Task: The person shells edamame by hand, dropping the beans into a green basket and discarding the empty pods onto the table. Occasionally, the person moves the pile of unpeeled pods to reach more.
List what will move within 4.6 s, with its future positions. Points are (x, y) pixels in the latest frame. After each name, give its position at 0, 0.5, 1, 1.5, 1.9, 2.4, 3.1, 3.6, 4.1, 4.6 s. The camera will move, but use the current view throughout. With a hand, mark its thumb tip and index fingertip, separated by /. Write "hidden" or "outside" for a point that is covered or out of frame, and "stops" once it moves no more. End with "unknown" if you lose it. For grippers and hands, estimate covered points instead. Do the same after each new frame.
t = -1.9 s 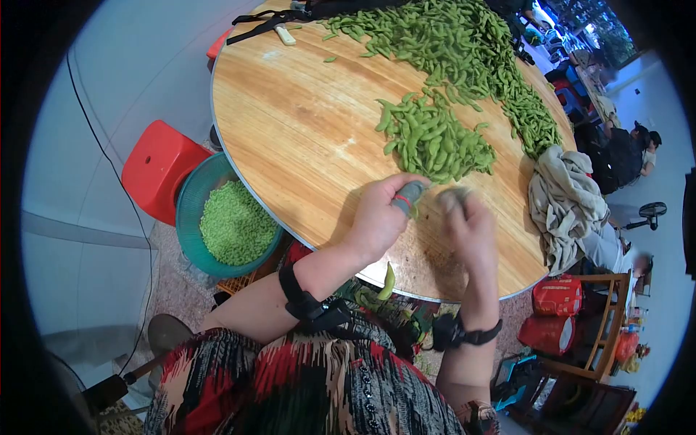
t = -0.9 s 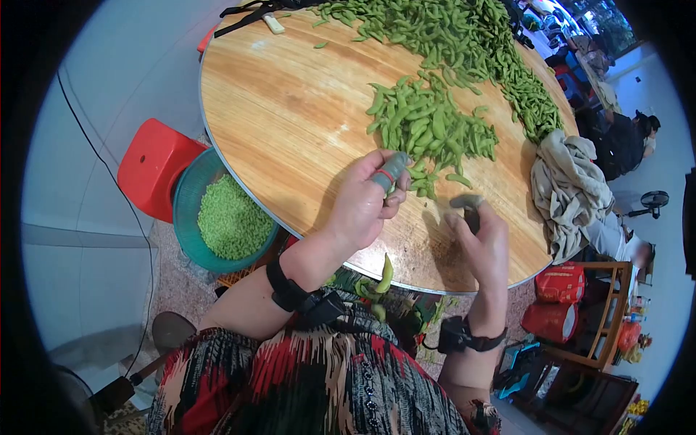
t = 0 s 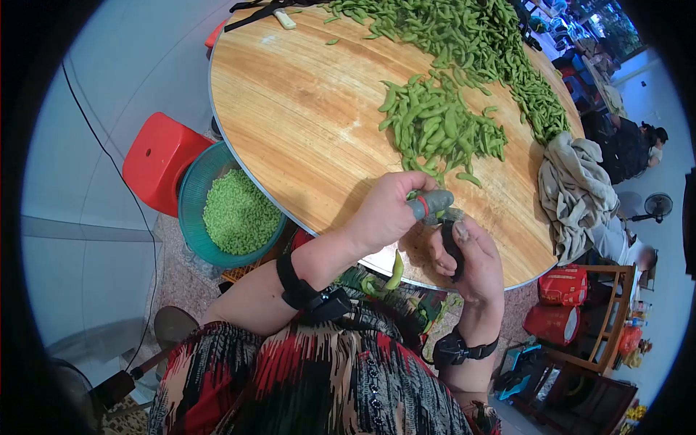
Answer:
green edamame pod: hidden hidden hidden (475, 201) (440, 214) (451, 225) hidden hidden hidden hidden
left hand: (444, 201)/(439, 202) (454, 218)/(452, 214) (452, 217)/(458, 221) (451, 213)/(458, 207) (444, 201)/(443, 201) (456, 213)/(456, 217) (452, 226)/(469, 192) (394, 175)/(404, 161) (220, 182)/(217, 163) (425, 217)/(435, 199)
right hand: (461, 222)/(444, 232) (455, 225)/(445, 223) (484, 203)/(473, 195) (474, 211)/(471, 214) (455, 223)/(438, 242) (459, 228)/(445, 225) (462, 218)/(458, 217) (430, 297)/(419, 284) (446, 198)/(459, 203) (457, 195)/(468, 199)

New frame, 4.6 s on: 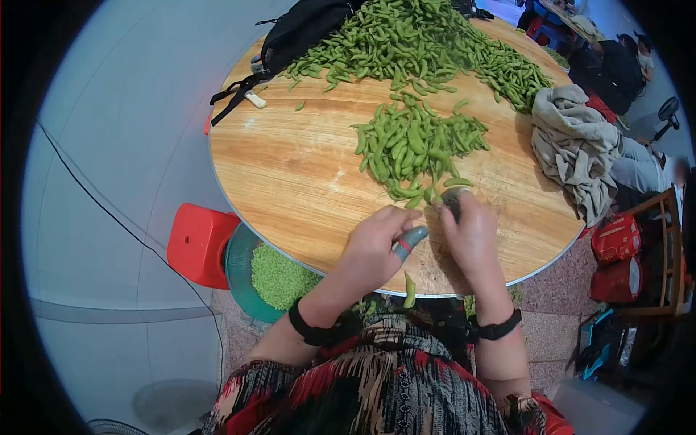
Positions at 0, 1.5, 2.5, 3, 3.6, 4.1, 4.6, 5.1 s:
green edamame pod: hidden hidden hidden hidden (430, 222) (417, 227) (417, 223) hidden
left hand: (414, 235)/(418, 216) (419, 232)/(418, 223) (388, 223)/(390, 203) (404, 243)/(419, 215) (420, 223)/(429, 210) (409, 219)/(407, 215) (422, 231)/(423, 226) (427, 272)/(447, 268)
right hand: (441, 204)/(453, 204) (437, 238)/(435, 235) (440, 229)/(447, 224) (451, 259)/(450, 262) (438, 219)/(430, 225) (422, 229)/(416, 249) (426, 228)/(420, 235) (446, 204)/(440, 190)

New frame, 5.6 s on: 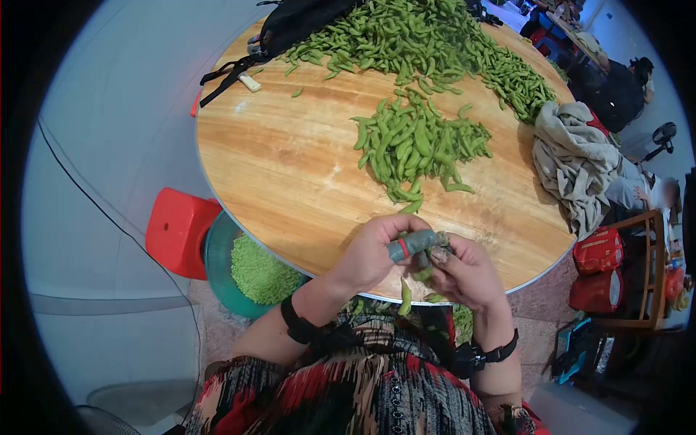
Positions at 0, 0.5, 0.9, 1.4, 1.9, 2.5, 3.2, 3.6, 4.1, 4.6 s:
green edamame pod: hidden hidden hidden (414, 208) (417, 206) (427, 235) (426, 233) (419, 249) (422, 248) hidden
green edamame pod: (433, 241) (412, 264) (419, 260) (428, 258) hidden hidden hidden hidden hidden hidden
left hand: (424, 241)/(431, 236) (421, 235)/(416, 233) (425, 240)/(427, 238) (427, 250)/(431, 236) (379, 215)/(388, 196) (424, 224)/(432, 220) (431, 237)/(432, 240) (425, 231)/(427, 249) (439, 263)/(436, 235) (428, 245)/(426, 223)
right hand: (432, 249)/(427, 260) (440, 247)/(429, 262) (439, 246)/(428, 254) (443, 248)/(434, 254) (413, 214)/(435, 212) (439, 246)/(432, 255) (439, 251)/(426, 256) (436, 257)/(424, 257) (445, 258)/(435, 257) (441, 251)/(434, 253)

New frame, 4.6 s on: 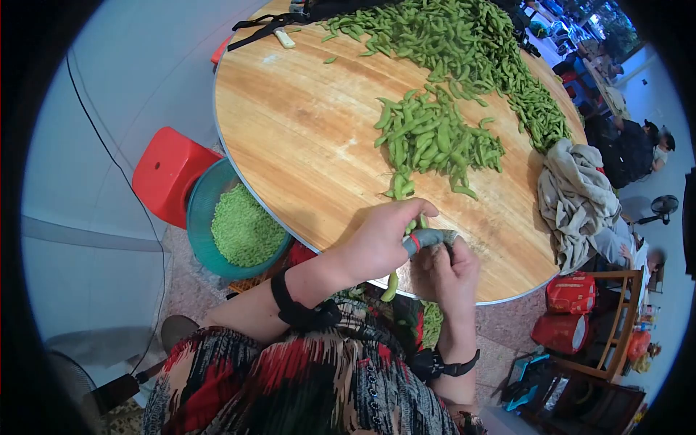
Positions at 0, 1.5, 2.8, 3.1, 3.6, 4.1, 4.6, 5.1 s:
green edamame pod: hidden hidden (400, 189) (400, 189) (400, 189) (400, 189) (404, 207) (417, 226)
green edamame pod: hidden (407, 195) (438, 238) (439, 239) (434, 222) (410, 259) hidden hidden
left hand: (430, 236)/(432, 215) (377, 225)/(389, 214) (436, 231)/(436, 226) (445, 244)/(448, 234) (430, 235)/(443, 208) (402, 241)/(420, 234) (356, 190)/(365, 180) (417, 216)/(414, 223)
right hand: (439, 246)/(431, 247) (407, 200)/(420, 206) (447, 251)/(438, 264) (444, 249)/(435, 254) (457, 226)/(451, 220) (427, 250)/(419, 253) (417, 226)/(423, 214) (434, 240)/(420, 255)

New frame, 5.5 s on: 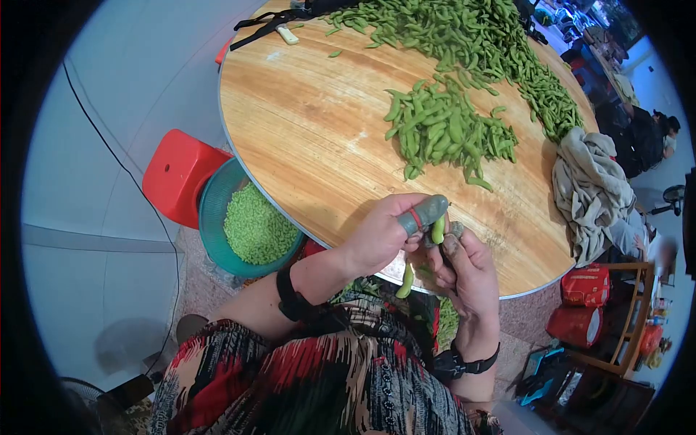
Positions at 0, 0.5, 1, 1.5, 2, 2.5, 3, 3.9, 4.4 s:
curved green edamame pod: (480, 183) (480, 183) (480, 183) (480, 183) (480, 181) (467, 199) (449, 222) stops
green edamame pod: (438, 227) (444, 211) (437, 225) (430, 239) hidden hidden hidden hidden hidden
left hand: (437, 223)/(442, 222) (446, 219)/(456, 198) (453, 248)/(470, 215) (426, 232)/(435, 222) (231, 191)/(237, 179) (421, 245)/(448, 224) (456, 213)/(457, 212) (455, 210)/(465, 200) (443, 250)/(470, 191)
right hand: (447, 237)/(435, 241) (455, 225)/(445, 230) (468, 225)/(463, 226) (446, 231)/(446, 230) (491, 192)/(497, 184) (447, 238)/(446, 233) (465, 238)/(449, 246) (459, 225)/(455, 239) (461, 225)/(458, 218)

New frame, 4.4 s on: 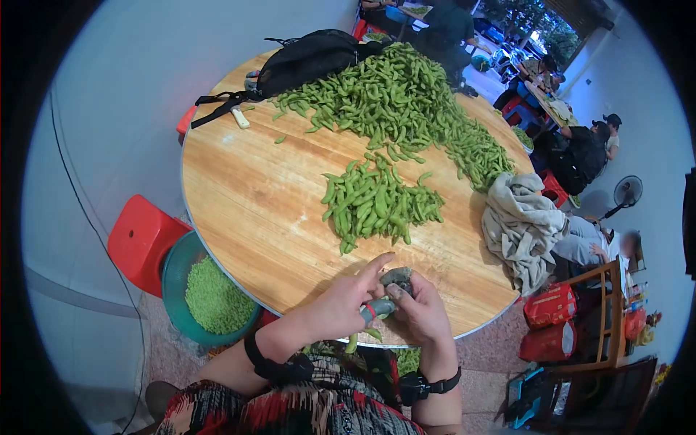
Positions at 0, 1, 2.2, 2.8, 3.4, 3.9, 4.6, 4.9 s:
left hand: (376, 308)/(393, 258) (384, 270)/(388, 265) (381, 272)/(386, 269) (387, 282)/(390, 280) (385, 278)/(385, 279) (387, 279)/(384, 264) (359, 257)/(367, 256) (363, 288)/(377, 288)
right hand: (389, 287)/(387, 281) (404, 257)/(409, 256) (400, 288)/(390, 303) (398, 290)/(389, 293) (401, 292)/(389, 296) (401, 287)/(399, 290) (407, 291)/(403, 293) (403, 278)/(406, 269)

